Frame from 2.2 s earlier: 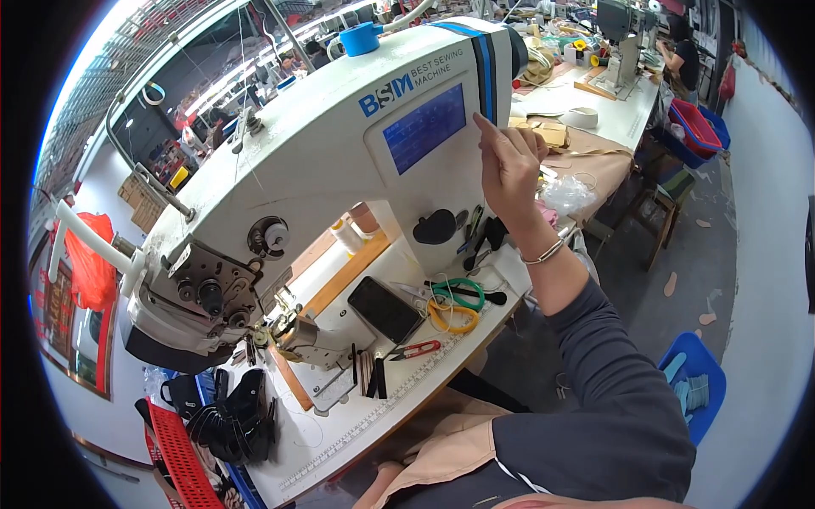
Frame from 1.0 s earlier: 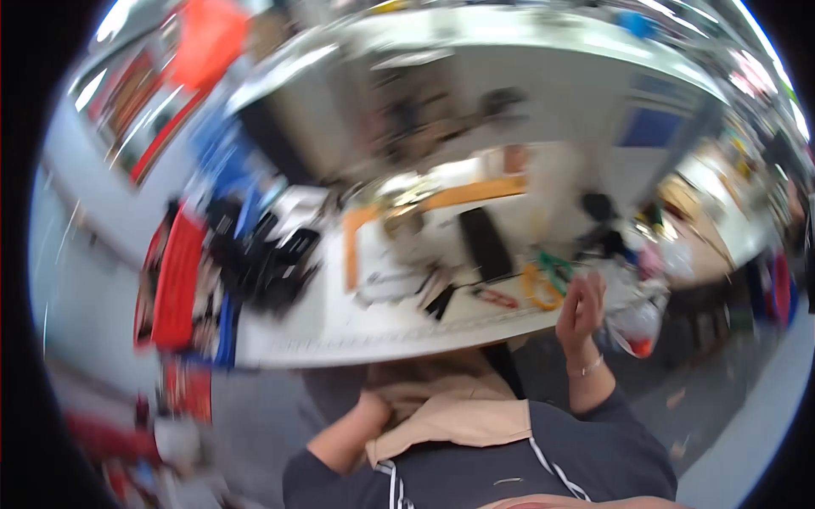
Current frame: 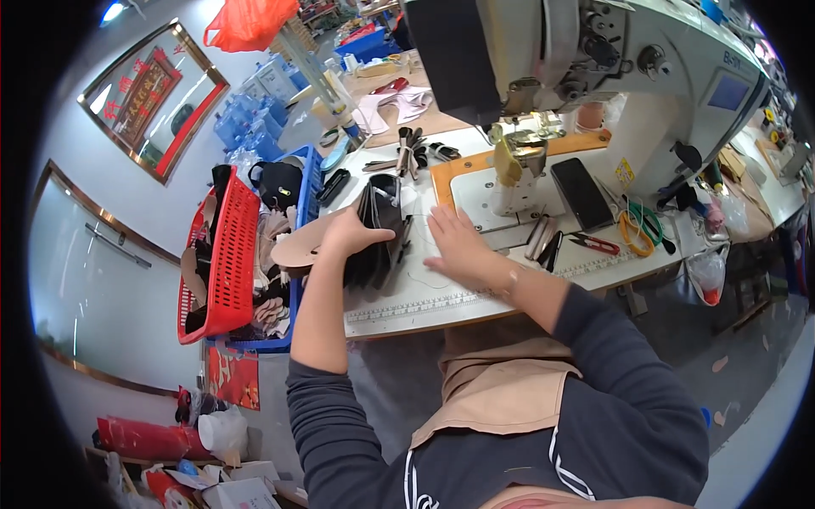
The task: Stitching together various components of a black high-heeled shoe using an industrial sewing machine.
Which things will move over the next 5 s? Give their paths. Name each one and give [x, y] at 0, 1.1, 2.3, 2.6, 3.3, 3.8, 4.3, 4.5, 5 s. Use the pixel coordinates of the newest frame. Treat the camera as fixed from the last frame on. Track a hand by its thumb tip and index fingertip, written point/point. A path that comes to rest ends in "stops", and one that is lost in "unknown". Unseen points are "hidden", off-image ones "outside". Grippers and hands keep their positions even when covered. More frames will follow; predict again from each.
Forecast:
stack of black shoe uppers with tan lining: [363, 235] [295, 247] [360, 223] stops
small black strip with tan backing: hidden hidden [538, 209] [524, 235] [504, 276] [502, 297] [499, 302] [497, 296] [485, 269]
left hand: [387, 240]/[364, 218] [294, 266]/[270, 243] [383, 273]/[373, 258] [414, 267]/[418, 252] [498, 281]/[498, 281] [499, 299]/[499, 300] [495, 305]/[495, 305] [496, 300]/[495, 301] [462, 274]/[467, 278]
right hand: [429, 257]/[430, 220] [440, 309]/[445, 284] [554, 216]/[549, 212] [540, 239]/[537, 233] [515, 280]/[509, 270] [512, 299]/[504, 294] [508, 304]/[501, 300] [502, 299]/[500, 297] [516, 261]/[511, 253]

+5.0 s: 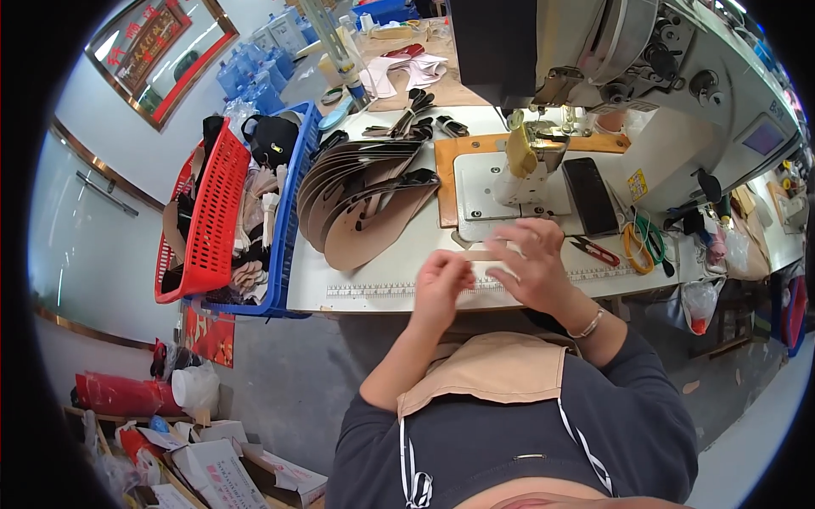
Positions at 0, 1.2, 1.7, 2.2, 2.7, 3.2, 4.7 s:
single glossy black shoe upper: [377, 223] [429, 253] [415, 266] [438, 265] [436, 264] [432, 268] [423, 262]
small black strip with tan backing: [479, 256] [478, 262] [596, 222] [586, 237] [547, 242] [516, 247] [478, 278]
red thread snips: [595, 251] [595, 251] [595, 251] [593, 247] [533, 254] [496, 262] [583, 265]
left hand: [454, 257]/[458, 262] [450, 285]/[455, 272] [433, 289]/[430, 277] [454, 285]/[463, 275] [451, 285]/[459, 275] [442, 287]/[447, 277] [480, 289]/[461, 294]
right hand: [513, 253]/[509, 244] [491, 270]/[481, 256] [583, 230]/[592, 216] [601, 254]/[599, 246] [535, 263]/[537, 242] [498, 274]/[503, 247] [485, 281]/[492, 281]

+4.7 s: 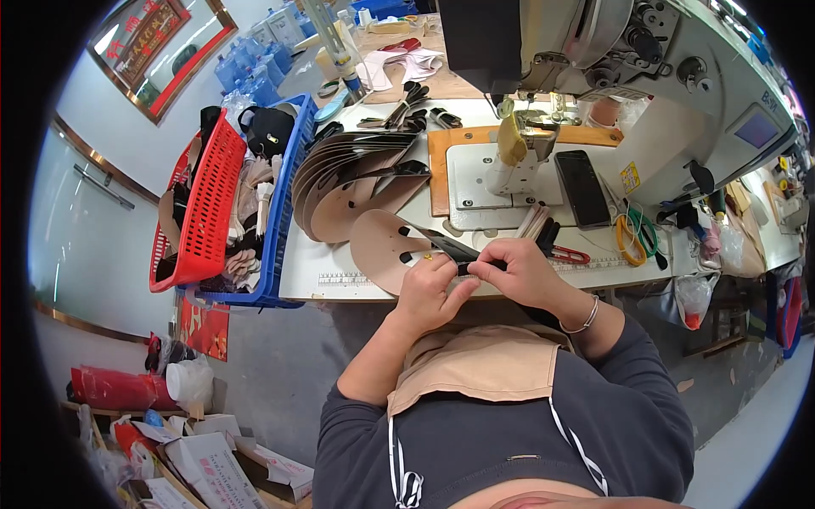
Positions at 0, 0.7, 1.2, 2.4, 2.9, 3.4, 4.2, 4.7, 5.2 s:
single glossy black shoe upper: [414, 249] [425, 222] [442, 211] [424, 206] [433, 209] [441, 216] [429, 218] [423, 222] [421, 221]
small black strip with tan backing: [469, 267] [444, 244] [462, 221] [439, 261] [456, 221] [461, 226] [450, 221] [441, 221] hidden
left hand: [471, 278]/[452, 283] [422, 266]/[436, 240] [461, 245]/[442, 209] [437, 236]/[422, 215] [449, 238]/[424, 202] [451, 241]/[434, 203] [441, 234]/[438, 221] [441, 244]/[439, 228] [411, 235]/[414, 228]
right hand: [475, 270]/[483, 270] [484, 226]/[465, 200] [475, 196]/[462, 177] [453, 281]/[441, 277] [467, 199]/[473, 202] [470, 200]/[475, 208] [460, 221]/[464, 218] [460, 235]/[467, 233] [462, 228]/[465, 231]

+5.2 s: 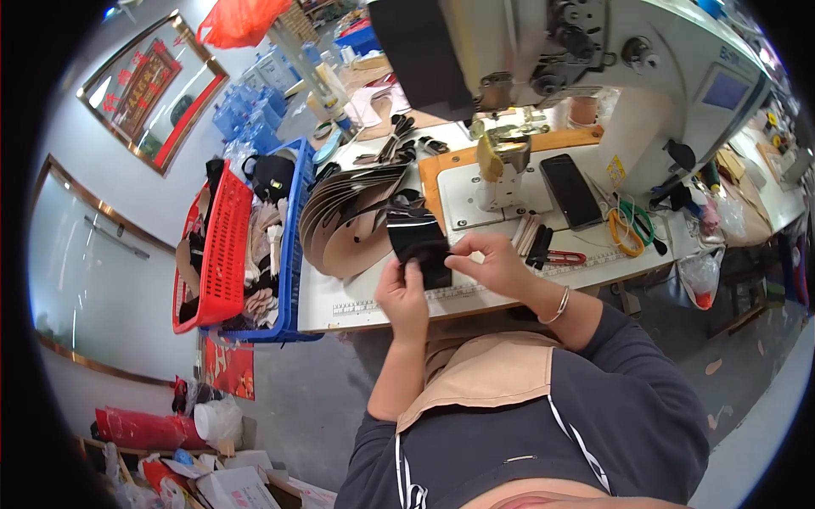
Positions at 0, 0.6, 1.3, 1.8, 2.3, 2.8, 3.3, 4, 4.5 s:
single glossy black shoe upper: [419, 247] [461, 192] [507, 202] [506, 178] [501, 178] [498, 177] [499, 180] [504, 191] [508, 190]
left hand: [411, 260]/[413, 254] [455, 180]/[464, 168] [487, 187]/[490, 180] [489, 156]/[488, 161] [483, 154]/[483, 154] [482, 153]/[483, 150] [477, 153]/[478, 147] [493, 172]/[490, 158] [491, 174]/[494, 171]
right hand: [458, 248]/[461, 251] [555, 161]/[544, 153] [548, 195]/[528, 159] [556, 173]/[527, 144] [546, 165]/[512, 143] [546, 166]/[511, 142] [543, 159]/[510, 137] [511, 173]/[510, 157] [499, 150]/[508, 154]

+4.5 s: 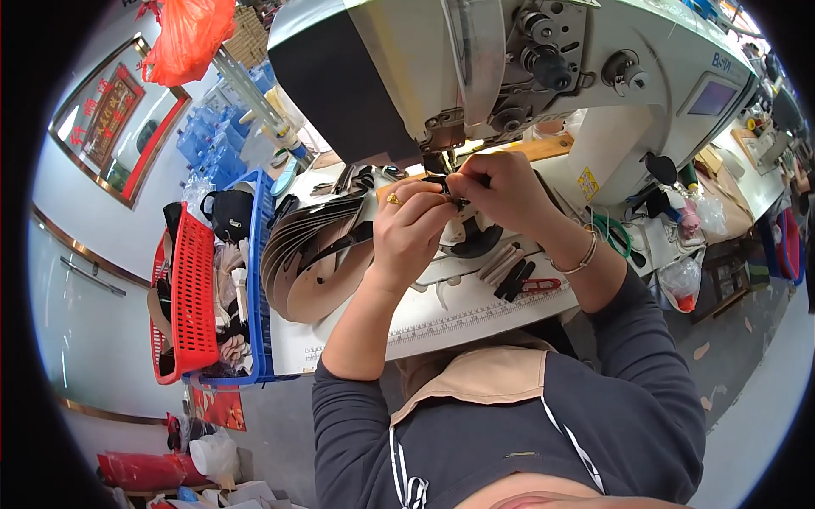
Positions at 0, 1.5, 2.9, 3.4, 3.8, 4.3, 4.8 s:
single glossy black shoe upper: [467, 227] [478, 214] [471, 214] [481, 198] [476, 192] stops
left hand: [446, 211]/[449, 210] [456, 208]/[452, 196] [444, 201]/[443, 191] [437, 200]/[438, 184] [428, 189]/[427, 180] stops
right hand: [454, 183]/[465, 185] [497, 189]/[485, 175] [484, 189]/[476, 181] [532, 184]/[530, 173] [715, 126]/[722, 111] [729, 104]/[732, 87] [728, 106]/[731, 89]

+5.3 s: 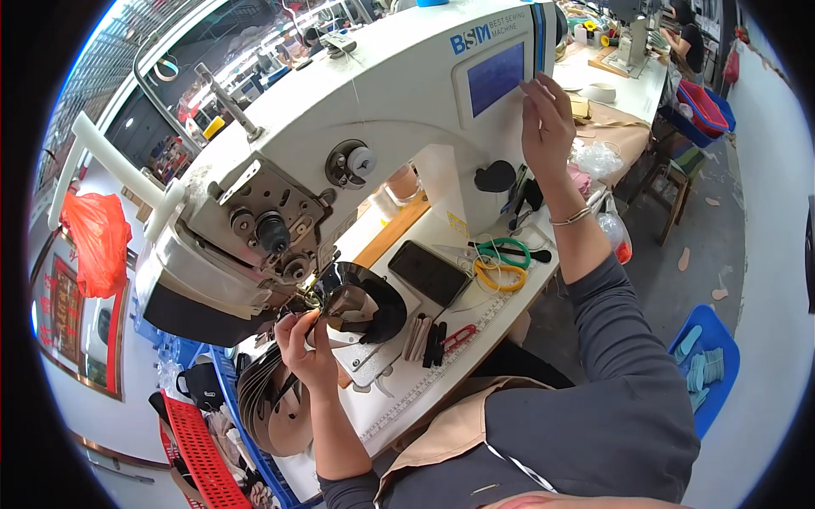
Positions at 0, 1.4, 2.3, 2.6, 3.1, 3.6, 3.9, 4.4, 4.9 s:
single glossy black shoe upper: [360, 302] [357, 320] [359, 318] [362, 317] [345, 326] stops
left hand: [321, 321]/[314, 314] [336, 325]/[333, 320] [328, 321]/[335, 317] [328, 320]/[330, 318] [329, 312]/[316, 299] stops
right hand: [531, 97]/[526, 81] [368, 284]/[352, 290] [363, 281]/[353, 283] [360, 282]/[361, 279] [357, 304]/[342, 297] [359, 302]/[340, 297] [357, 304]/[342, 296] [356, 305]/[341, 295] [358, 332]/[349, 313]

